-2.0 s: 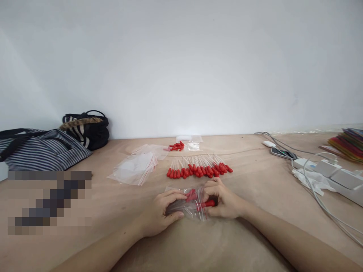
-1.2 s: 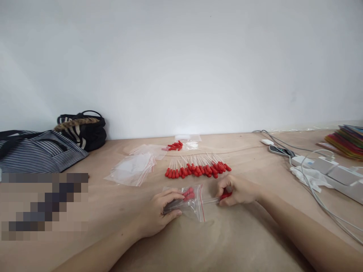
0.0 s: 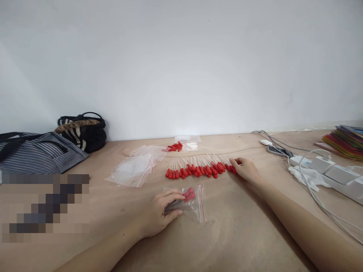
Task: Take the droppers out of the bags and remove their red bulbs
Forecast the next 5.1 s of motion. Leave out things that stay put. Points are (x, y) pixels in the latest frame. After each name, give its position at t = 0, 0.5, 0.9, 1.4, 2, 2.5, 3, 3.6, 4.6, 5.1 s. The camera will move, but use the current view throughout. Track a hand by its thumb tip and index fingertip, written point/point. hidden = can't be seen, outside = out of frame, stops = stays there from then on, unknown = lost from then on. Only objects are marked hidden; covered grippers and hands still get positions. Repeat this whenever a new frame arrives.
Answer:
clear zip bag: (186, 204) (187, 204) (185, 202) (188, 203) (186, 203) (185, 204) (185, 206) (172, 208) (105, 170) (105, 170)
small bunch of red-bulb droppers: (188, 196) (188, 196) (186, 195) (189, 198) (188, 198) (190, 201) (197, 201) (218, 192) (221, 198) (216, 168)
left hand: (181, 212)/(187, 202) (180, 212)/(186, 199) (179, 208)/(184, 192) (181, 209)/(188, 197) (181, 214)/(187, 193) (181, 216)/(187, 195) (183, 217)/(187, 197) (160, 215)/(160, 198) (163, 169)/(163, 166) (196, 181)/(198, 170)
right hand: (231, 160)/(232, 167) (227, 161)/(227, 164) (199, 204)/(197, 202) (195, 205)/(195, 197) (195, 202)/(192, 197) (194, 205)/(192, 198) (200, 209)/(198, 202) (225, 198)/(223, 192) (222, 204)/(226, 199) (214, 165)/(219, 173)

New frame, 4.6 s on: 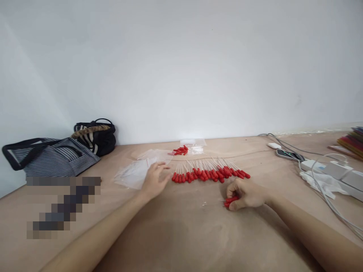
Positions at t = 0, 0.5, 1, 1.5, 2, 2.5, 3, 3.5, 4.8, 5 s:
small bunch of red-bulb droppers: (228, 202) (223, 172) hidden hidden hidden hidden hidden hidden hidden hidden
left hand: (170, 173)/(170, 169) (202, 184)/(204, 173) (199, 178)/(198, 176) (180, 169)/(180, 173) (174, 171)/(175, 172) (208, 185)/(208, 175) (190, 179)/(194, 176) (191, 189)/(191, 172) (195, 185)/(197, 192) (193, 181)/(194, 186)
right hand: (230, 209)/(234, 204) (220, 168)/(226, 177) (218, 170)/(226, 172) (219, 166)/(221, 171) (235, 167)/(233, 164) (209, 180)/(206, 174) (207, 178)/(204, 177) (200, 184)/(201, 179) (199, 189)/(204, 194) (194, 195)/(197, 195)

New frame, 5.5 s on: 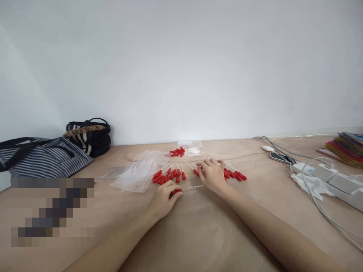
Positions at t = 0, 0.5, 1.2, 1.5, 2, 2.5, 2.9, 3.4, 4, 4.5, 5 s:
red rubber bulb: (176, 192) (170, 195) (172, 195) (181, 190) (186, 193) (187, 195) (181, 192) (168, 182) (143, 177) (139, 176) (135, 174)
clear glass dropper tube: (192, 188) (188, 191) (190, 193) (190, 187) (192, 190) (191, 191) (194, 186) (196, 188) (199, 183) (194, 164) (188, 171)
left hand: (181, 191)/(183, 192) (173, 198)/(175, 196) (174, 198)/(175, 200) (181, 192)/(183, 193) (186, 193)/(187, 198) (185, 194)/(186, 202) (180, 192)/(181, 199) (169, 186)/(172, 179) (145, 177)/(142, 175) (146, 178)/(144, 175) (135, 179)/(136, 173)
right hand: (200, 169)/(197, 168) (187, 170)/(191, 171) (197, 178)/(197, 183) (190, 195)/(190, 190) (195, 192)/(193, 196) (195, 195)/(194, 199) (202, 191)/(201, 197) (206, 196)/(209, 194) (208, 190)/(211, 194) (200, 169)/(201, 171) (194, 171)/(197, 173)

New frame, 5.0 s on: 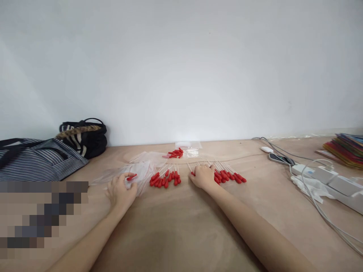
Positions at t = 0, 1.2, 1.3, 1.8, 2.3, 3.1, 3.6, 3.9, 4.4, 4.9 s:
red rubber bulb: (193, 174) (179, 204) (178, 203) (180, 204) (181, 203) (186, 209) (173, 198) (139, 178) hidden hidden
clear glass dropper tube: (189, 167) (188, 203) (190, 202) (190, 204) (189, 204) (192, 209) (194, 199) (187, 174) (186, 175) (185, 176)
left hand: (131, 182)/(133, 176) (185, 203)/(189, 199) (184, 202)/(187, 198) (181, 203)/(183, 209) (183, 203)/(187, 201) (183, 207)/(186, 209) (171, 197)/(176, 196) (139, 178)/(142, 172) (148, 180)/(146, 179) (154, 182)/(150, 184)
right hand: (193, 174)/(195, 176) (191, 205)/(191, 204) (194, 202)/(193, 203) (197, 203)/(198, 209) (190, 204)/(190, 203) (195, 204)/(195, 207) (197, 199)/(197, 201) (190, 180)/(188, 179) (186, 170)/(188, 171) (208, 192)/(207, 195)

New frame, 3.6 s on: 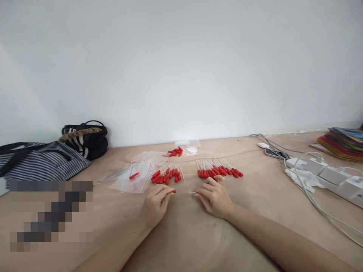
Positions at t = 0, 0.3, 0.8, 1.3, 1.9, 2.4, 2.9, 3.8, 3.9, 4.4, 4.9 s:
red rubber bulb: (174, 192) (141, 175) hidden hidden (134, 179) stops
clear glass dropper tube: (193, 193) (187, 170) (186, 172) stops
red rubber bulb: hidden hidden (156, 176) (156, 175) (180, 195) (185, 194) (187, 197) (136, 175) (136, 177) (135, 178) (134, 180)
clear glass dropper tube: hidden hidden (163, 166) (163, 166) (190, 194) (192, 193) (192, 196) (190, 177) (188, 170) (188, 171) (187, 173)
left hand: (173, 192)/(176, 192) (141, 176)/(144, 170) (149, 178)/(148, 177) (155, 179)/(152, 181) (177, 195)/(176, 195) (185, 194)/(187, 194) (184, 197)/(185, 201) (138, 177)/(138, 174) (137, 178)/(138, 177) (153, 177)/(152, 175) (155, 173)/(153, 174)
right hand: (197, 193)/(197, 196) (190, 177)/(188, 176) (186, 167)/(188, 168) (207, 186)/(206, 190) (192, 197)/(189, 189) (196, 193)/(191, 193) (193, 196)/(193, 199) (197, 184)/(190, 184) (195, 179)/(187, 176) (184, 175)/(181, 177) (206, 189)/(201, 190)

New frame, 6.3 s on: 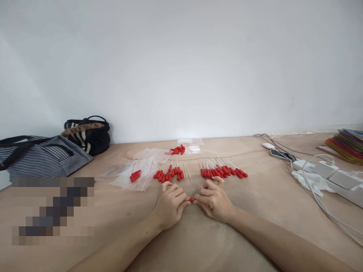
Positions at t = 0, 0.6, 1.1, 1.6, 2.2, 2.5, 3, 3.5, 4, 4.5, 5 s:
red rubber bulb: (191, 200) (170, 184) (139, 174) (139, 175) (139, 176) (139, 176) (139, 176) (139, 176) (139, 176) hidden hidden
clear glass dropper tube: (195, 199) (198, 185) (188, 167) (189, 170) (191, 171) (191, 171) (191, 171) (191, 171) (191, 171) (191, 171) hidden
red rubber bulb: hidden hidden hidden hidden (169, 167) (177, 189) (181, 195) (185, 195) (186, 196) (151, 174) hidden
clear glass dropper tube: hidden hidden hidden hidden hidden (188, 185) (189, 195) (190, 196) (190, 196) (192, 185) (191, 166)
left hand: (188, 200)/(185, 205) (169, 186)/(173, 184) (141, 173)/(142, 168) (151, 174)/(150, 174) (168, 165)/(166, 170) (173, 187)/(173, 190) (183, 196)/(184, 200) (185, 194)/(184, 198) (182, 195)/(184, 200) (148, 177)/(153, 173) (151, 176)/(150, 175)
right hand: (195, 199)/(195, 202) (208, 190)/(198, 185) (191, 166)/(190, 166) (192, 168)/(192, 173) (207, 190)/(206, 194) (204, 193)/(201, 185) (189, 200)/(187, 197) (192, 195)/(189, 197) (192, 197)/(189, 200) (201, 191)/(192, 185) (193, 171)/(191, 173)

